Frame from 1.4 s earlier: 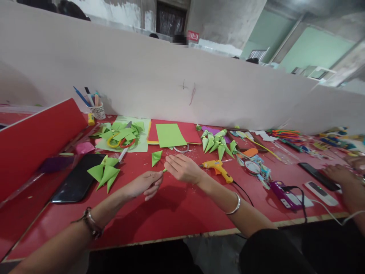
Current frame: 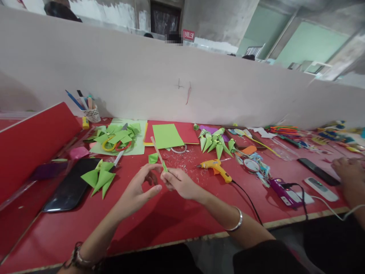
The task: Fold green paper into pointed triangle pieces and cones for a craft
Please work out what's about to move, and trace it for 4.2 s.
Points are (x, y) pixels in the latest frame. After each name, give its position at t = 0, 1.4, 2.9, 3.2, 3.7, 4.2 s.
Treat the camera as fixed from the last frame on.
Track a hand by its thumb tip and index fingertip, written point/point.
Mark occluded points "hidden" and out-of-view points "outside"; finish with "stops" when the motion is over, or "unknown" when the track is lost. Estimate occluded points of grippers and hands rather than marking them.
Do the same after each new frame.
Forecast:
thin wooden stick: (159, 155) (152, 183) (165, 176) (152, 202) (155, 179) (156, 171)
rolled green paper piece: (165, 167) (122, 156) (126, 158) stops
folded green paper triangle: (153, 158) (153, 158) hidden (158, 178) (155, 171) hidden
left hand: (161, 184)/(161, 170) (144, 160)/(148, 151) unknown
right hand: (163, 173)/(166, 184) (167, 180)/(168, 189) (178, 170)/(176, 180) (165, 189)/(168, 191) (170, 179)/(167, 180) (171, 174)/(168, 177)

